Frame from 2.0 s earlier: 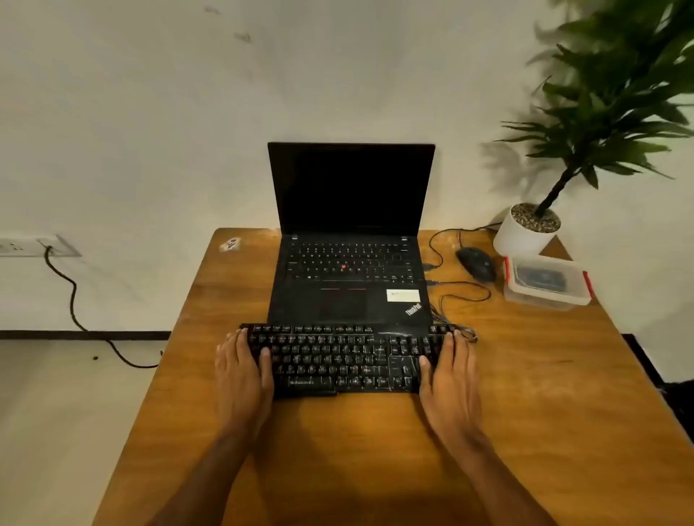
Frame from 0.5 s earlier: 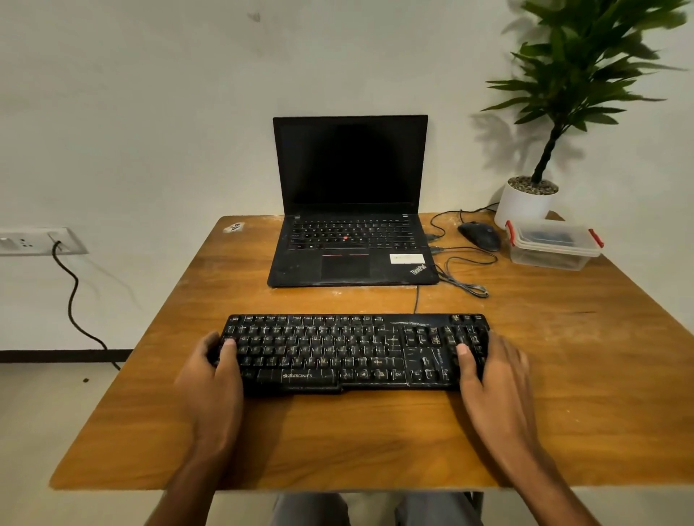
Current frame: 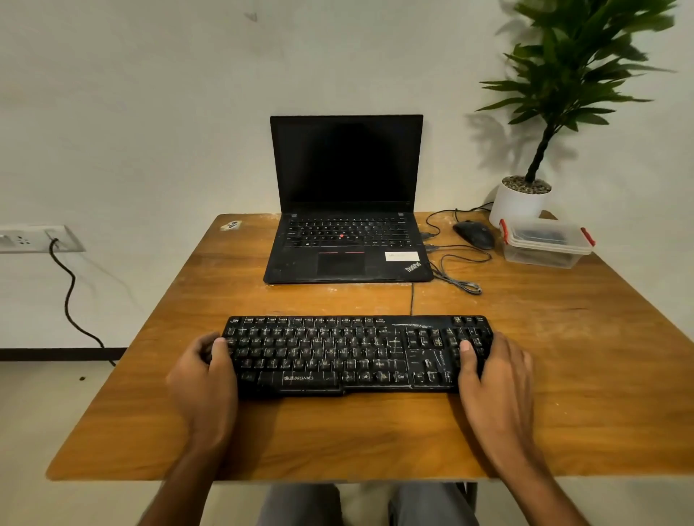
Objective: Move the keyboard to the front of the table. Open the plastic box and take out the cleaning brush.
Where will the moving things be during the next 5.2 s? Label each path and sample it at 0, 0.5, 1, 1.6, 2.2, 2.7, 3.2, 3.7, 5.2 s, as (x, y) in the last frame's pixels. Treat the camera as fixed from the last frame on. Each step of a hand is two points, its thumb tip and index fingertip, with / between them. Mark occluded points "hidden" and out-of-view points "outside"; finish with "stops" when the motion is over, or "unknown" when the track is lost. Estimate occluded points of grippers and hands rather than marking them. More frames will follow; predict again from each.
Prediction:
clear plastic box with red latches: (544, 248) (544, 248) (544, 248) (544, 248) (542, 249) (587, 310) (602, 355) (595, 355) (591, 351)
clear plastic lid: (547, 234) (547, 234) (547, 234) (547, 234) (543, 236) (586, 292) (596, 337) (587, 336) (564, 298)
black cleaning brush: (542, 236) (542, 236) (542, 236) (542, 236) (543, 239) (591, 296) (609, 343) (601, 343) (601, 343)
left hand: (217, 341)/(219, 332) (225, 339)/(220, 331) (300, 299)/(283, 281) (499, 225)/(494, 226) (506, 234)/(504, 234) (542, 271)/(545, 277) (544, 307)/(563, 324) (534, 303)/(538, 304) (539, 280)/(535, 270)
right hand: (466, 348)/(492, 340) (464, 349)/(494, 338) (493, 329)/(519, 312) (579, 252)/(607, 242) (576, 241)/(587, 234) (644, 305)/(659, 293) (688, 355)/outside outside/(688, 356) (657, 304)/(650, 296)

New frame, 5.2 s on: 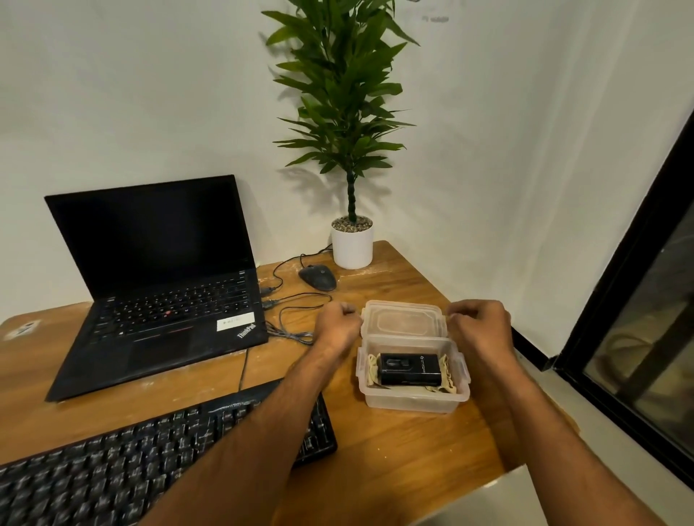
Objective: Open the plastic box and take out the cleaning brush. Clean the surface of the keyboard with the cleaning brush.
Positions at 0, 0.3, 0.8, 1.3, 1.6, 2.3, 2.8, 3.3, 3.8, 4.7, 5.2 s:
black cleaning brush: (409, 369) (409, 369) (404, 366) (318, 347) (227, 395) (69, 450) (34, 417) outside outside outside outside
left hand: (361, 317)/(359, 306) (397, 337)/(392, 317) (393, 377)/(401, 350) (302, 369)/(303, 324) (205, 420)/(204, 364) (69, 478)/(56, 424) outside outside outside outside outside
right hand: (450, 317)/(444, 311) (423, 343)/(422, 322) (416, 377)/(408, 348) (315, 350)/(315, 326) (224, 395)/(227, 382) (54, 457)/(103, 424) (29, 411)/(40, 393) outside outside outside outside

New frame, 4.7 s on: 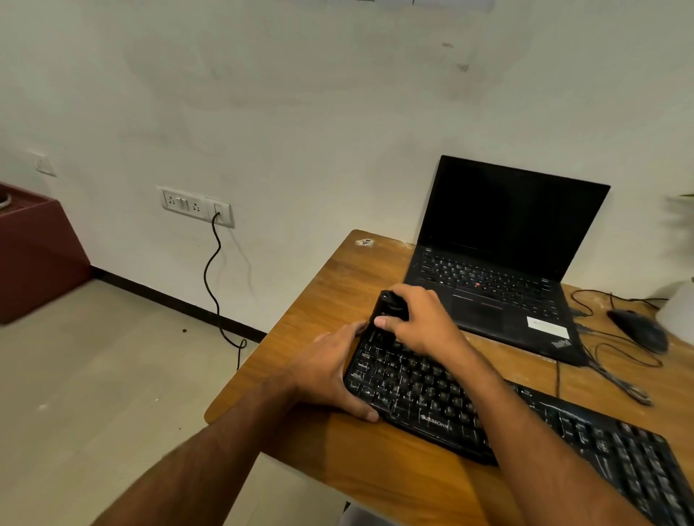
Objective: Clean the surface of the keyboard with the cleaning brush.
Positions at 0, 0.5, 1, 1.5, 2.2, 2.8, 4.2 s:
black cleaning brush: (387, 319) (382, 324) (381, 326) (386, 320) (383, 321) (382, 323) (378, 334)
left hand: (376, 418)/(373, 322) (378, 419)/(374, 326) (377, 419)/(375, 327) (379, 418)/(376, 329) (379, 416)/(376, 333) stops
right hand: (374, 316)/(382, 302) (368, 322)/(375, 309) (369, 322)/(377, 309) (375, 313)/(382, 299) (374, 312)/(380, 298) (370, 314)/(378, 302) (369, 326)/(377, 320)

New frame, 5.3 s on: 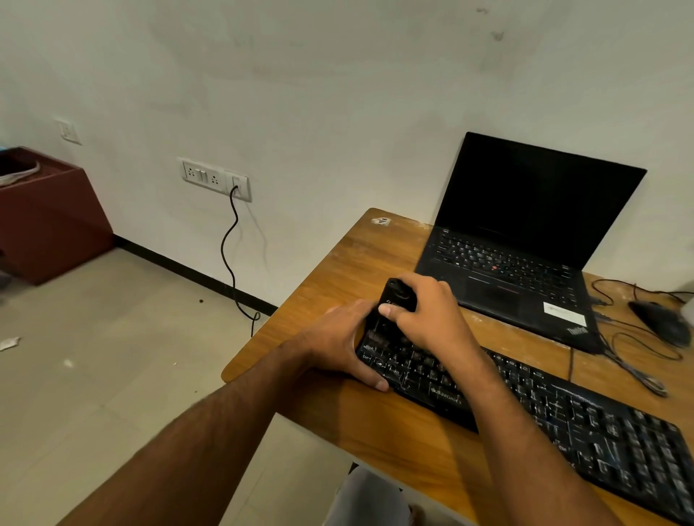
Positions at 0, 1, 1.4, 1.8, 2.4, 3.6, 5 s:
black cleaning brush: (391, 311) (388, 322) (391, 320) (381, 329) (397, 321) (428, 307) (422, 302)
right hand: (379, 304)/(386, 287) (375, 316)/(382, 304) (378, 314)/(383, 298) (367, 324)/(372, 307) (387, 312)/(390, 296) (418, 296)/(428, 291) (409, 299)/(416, 283)

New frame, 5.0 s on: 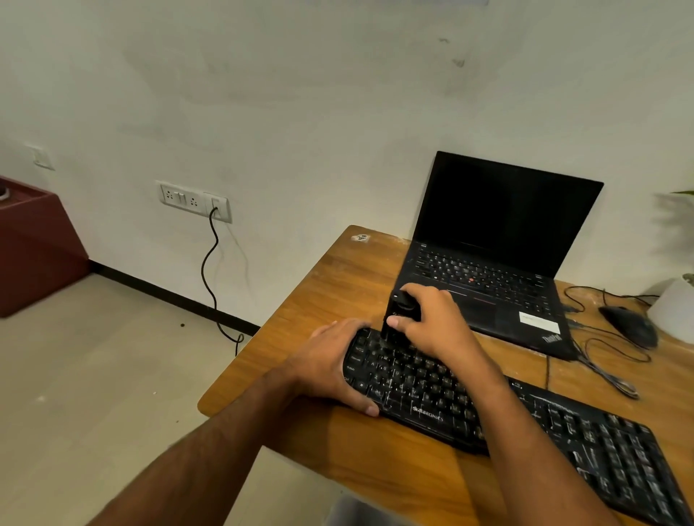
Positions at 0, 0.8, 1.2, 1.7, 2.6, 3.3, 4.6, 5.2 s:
black cleaning brush: (400, 318) (393, 327) (396, 324) (387, 336) (387, 341) (395, 342) (392, 350) (401, 346)
right hand: (386, 316)/(394, 300) (377, 327)/(383, 313) (384, 319)/(390, 310) (372, 337)/(377, 323) (371, 341)/(377, 330) (382, 334)/(389, 326) (373, 350)/(380, 339) (385, 342)/(393, 334)

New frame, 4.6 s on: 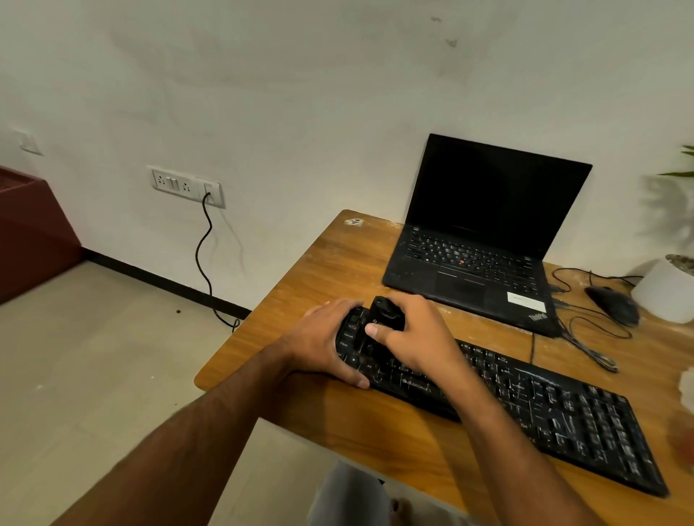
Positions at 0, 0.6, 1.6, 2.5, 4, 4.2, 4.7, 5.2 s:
black cleaning brush: (382, 326) (391, 322) (400, 298) (410, 302) (407, 304) (415, 298) (404, 307) (402, 308)
left hand: (369, 384)/(370, 305) (368, 384)/(366, 302) (378, 394)/(373, 298) (376, 387)/(373, 296) (382, 390)/(373, 298) stops
right hand: (364, 327)/(371, 316) (375, 319)/(383, 311) (391, 294)/(401, 284) (400, 300)/(406, 287) (396, 298)/(403, 286) (404, 289)/(411, 277) (391, 304)/(395, 272) (393, 299)/(406, 264)

